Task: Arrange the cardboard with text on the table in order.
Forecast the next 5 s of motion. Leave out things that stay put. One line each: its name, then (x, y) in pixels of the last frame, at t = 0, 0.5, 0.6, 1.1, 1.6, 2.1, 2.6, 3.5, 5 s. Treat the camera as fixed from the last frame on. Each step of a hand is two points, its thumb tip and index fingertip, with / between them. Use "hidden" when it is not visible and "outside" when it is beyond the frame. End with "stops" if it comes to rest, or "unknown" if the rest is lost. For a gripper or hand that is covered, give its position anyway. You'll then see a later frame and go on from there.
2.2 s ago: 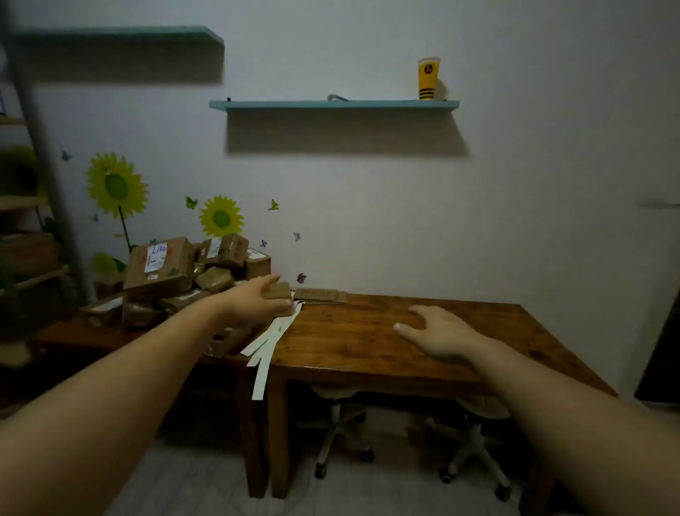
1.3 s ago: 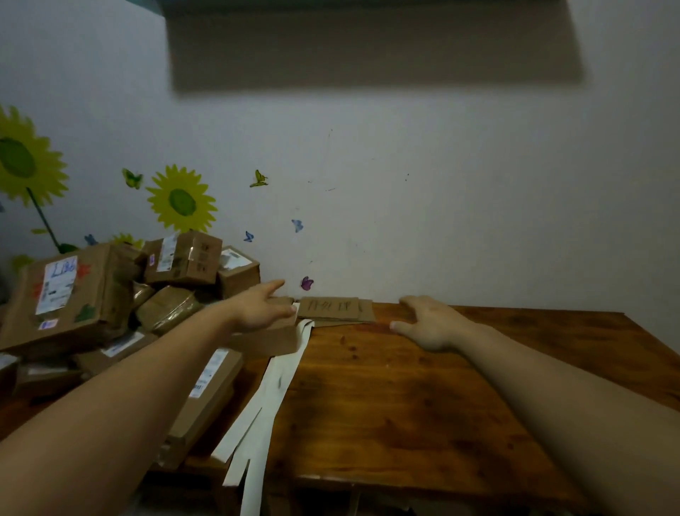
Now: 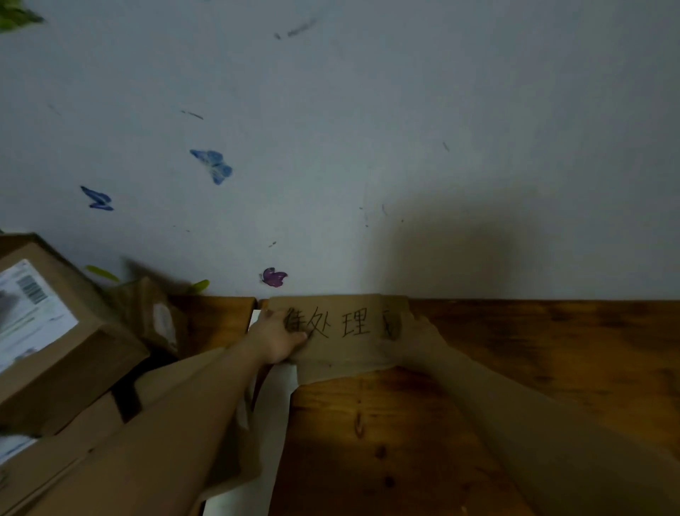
cardboard sign 待处理: (340, 332) (354, 338) (356, 340) (361, 302) (373, 291) (376, 336) (343, 336) stops
cardboard sign 处理中: hidden hidden hidden hidden (264, 278) (256, 280) (272, 285) (390, 304) (514, 344)
cardboard sign 已完成: hidden hidden hidden hidden hidden hidden hidden (286, 300) (381, 316)
left hand: (310, 332)/(290, 312) (324, 335)/(305, 310) (322, 334)/(304, 318) (299, 300)/(302, 303) (216, 282)/(216, 283) (166, 284)/(165, 280) (189, 285)/(191, 285) (257, 312)/(262, 310) (338, 320)/(325, 314)
right hand: (373, 339)/(399, 307) (377, 328)/(416, 306) (383, 332)/(418, 311) (408, 301)/(421, 282) (433, 296)/(441, 282) (414, 335)/(426, 324) (378, 370)/(370, 342) (478, 342)/(480, 320) (497, 326)/(481, 333)

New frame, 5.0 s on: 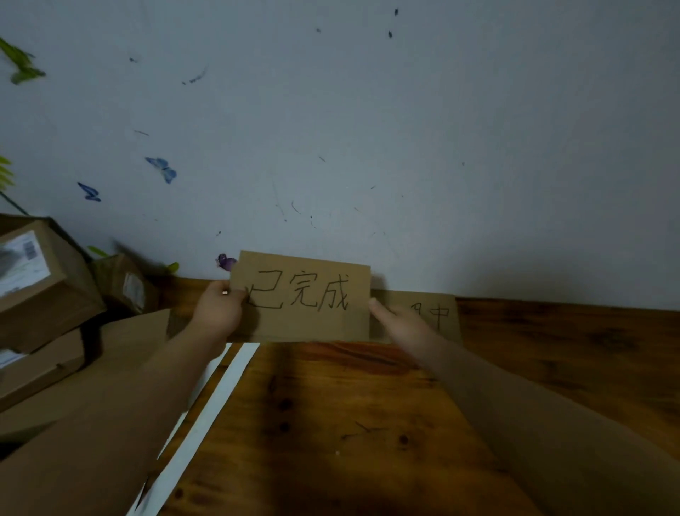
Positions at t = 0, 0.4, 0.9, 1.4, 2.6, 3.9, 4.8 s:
cardboard sign 已完成: (303, 296) (374, 307) (550, 333) (555, 338) stops
cardboard sign 异常: hidden (284, 296) (365, 286) (408, 302) (528, 309) outside outside
left hand: (242, 287)/(239, 284) (260, 291)/(265, 287) (318, 289)/(313, 283) (388, 300)/(379, 296) (536, 326)/(501, 283) outside outside/(355, 515)
right hand: (370, 301)/(374, 312) (436, 324)/(441, 315) (657, 358)/(642, 337) (615, 383)/(600, 353) outside outside outside/(583, 432)

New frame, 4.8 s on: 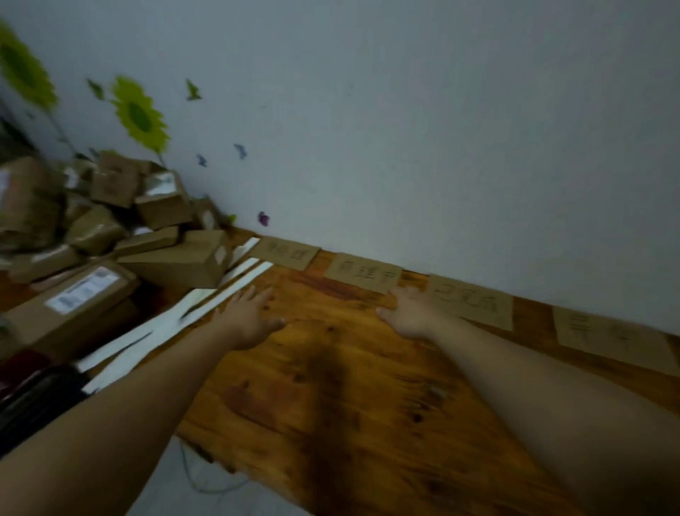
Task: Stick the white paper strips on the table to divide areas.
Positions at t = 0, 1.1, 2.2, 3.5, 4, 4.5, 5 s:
white paper strip: (212, 304) (212, 304) (203, 316) (296, 363) (273, 332) (270, 345) (270, 345)
left hand: (285, 317)/(269, 283) (145, 347)/(146, 329) (146, 324)/(142, 326) (293, 279)/(297, 274) (288, 270)/(292, 248) (286, 302)/(296, 272) (290, 303)/(306, 290)
right hand: (373, 307)/(388, 285) (180, 320)/(198, 311) (151, 320)/(159, 326) (278, 362)/(275, 366) (258, 332)/(268, 318) (251, 364)/(264, 349) (246, 364)/(266, 347)

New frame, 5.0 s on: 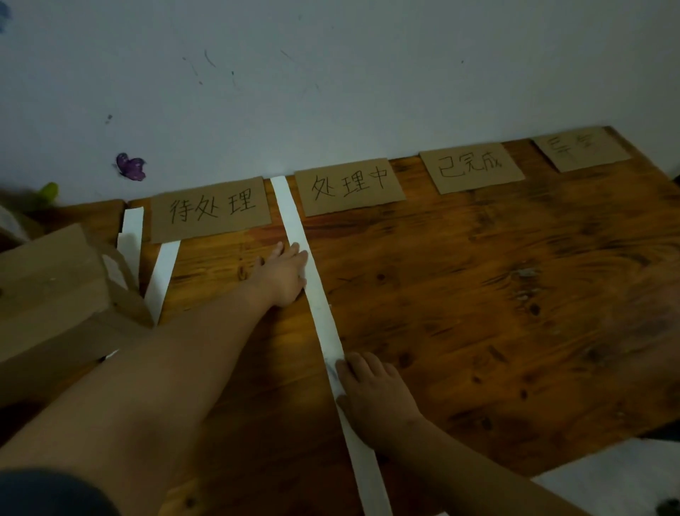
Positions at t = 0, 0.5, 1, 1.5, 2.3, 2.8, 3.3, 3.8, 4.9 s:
white paper strip: outside outside (119, 461) outside outside (176, 506) outside (456, 407) (481, 284)
white paper strip: (160, 279) (160, 279) (160, 279) (177, 401) (191, 403) (151, 289) stops
left hand: (304, 276)/(306, 245) (198, 379)/(172, 338) (145, 507)/(146, 469) (109, 510)/(110, 482) outside/(124, 494) (136, 509)/(152, 508) (188, 502)/(201, 464) (422, 319)/(410, 287) (465, 247)/(451, 222)
right hand: (334, 394)/(332, 353) (256, 413)/(256, 371) outside/(200, 501) outside outside outside outside (489, 461)/(508, 487) (507, 307)/(489, 292)

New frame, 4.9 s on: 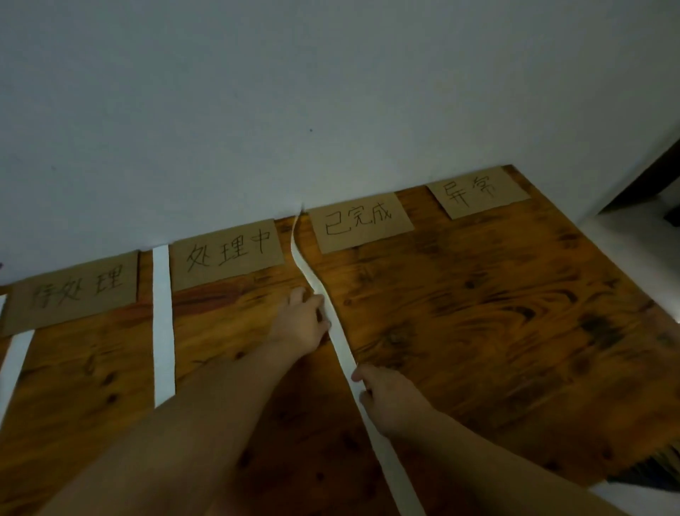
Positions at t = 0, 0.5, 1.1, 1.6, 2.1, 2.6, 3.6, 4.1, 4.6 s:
white paper strip: (346, 356) (352, 372) (348, 353) stops
white paper strip: (13, 367) (13, 367) (13, 367) (13, 367) (56, 495) (65, 512) outside outside outside
left hand: (329, 316)/(321, 288) (339, 339)/(330, 309) (256, 354)/(234, 317) outside outside outside outside outside outside
right hand: (359, 388)/(347, 369) (382, 416)/(353, 379) (321, 396)/(298, 364) outside/(32, 510) outside outside outside outside outside

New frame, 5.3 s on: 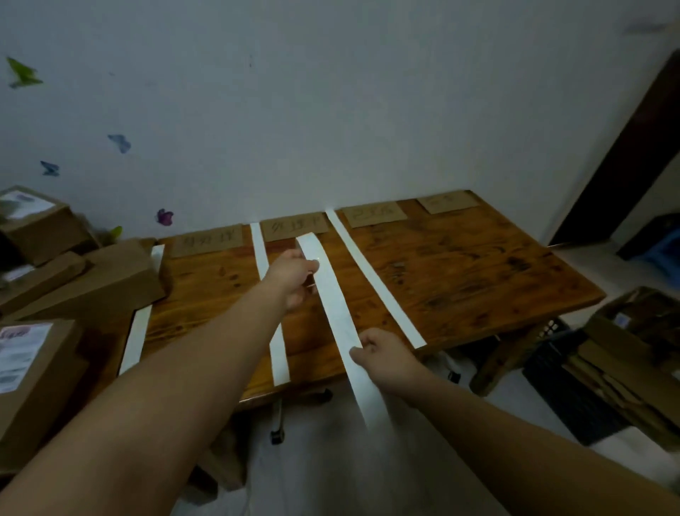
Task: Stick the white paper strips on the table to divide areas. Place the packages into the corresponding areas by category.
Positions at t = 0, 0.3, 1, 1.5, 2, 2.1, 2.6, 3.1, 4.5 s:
white paper strip: (343, 325) (390, 276) (479, 219) (476, 245) (476, 244) (476, 241) (474, 219) hidden hidden
flat cardboard package with shipping label: (27, 372) (27, 372) (27, 372) (27, 372) (27, 372) (27, 372) (27, 372) (27, 372) outside
left hand: (318, 266)/(316, 255) (369, 220)/(365, 212) (442, 188)/(434, 178) (456, 245)/(442, 233) (453, 243)/(441, 229) (452, 242)/(438, 228) (380, 231)/(357, 219) (141, 335)/(95, 319) outside
right hand: (348, 346)/(347, 344) (391, 288)/(396, 289) (480, 236)/(475, 238) (480, 264)/(470, 261) (479, 270)/(468, 263) (479, 269)/(469, 263) (423, 231)/(414, 225) (255, 277)/(247, 262) (7, 253)/(6, 222)

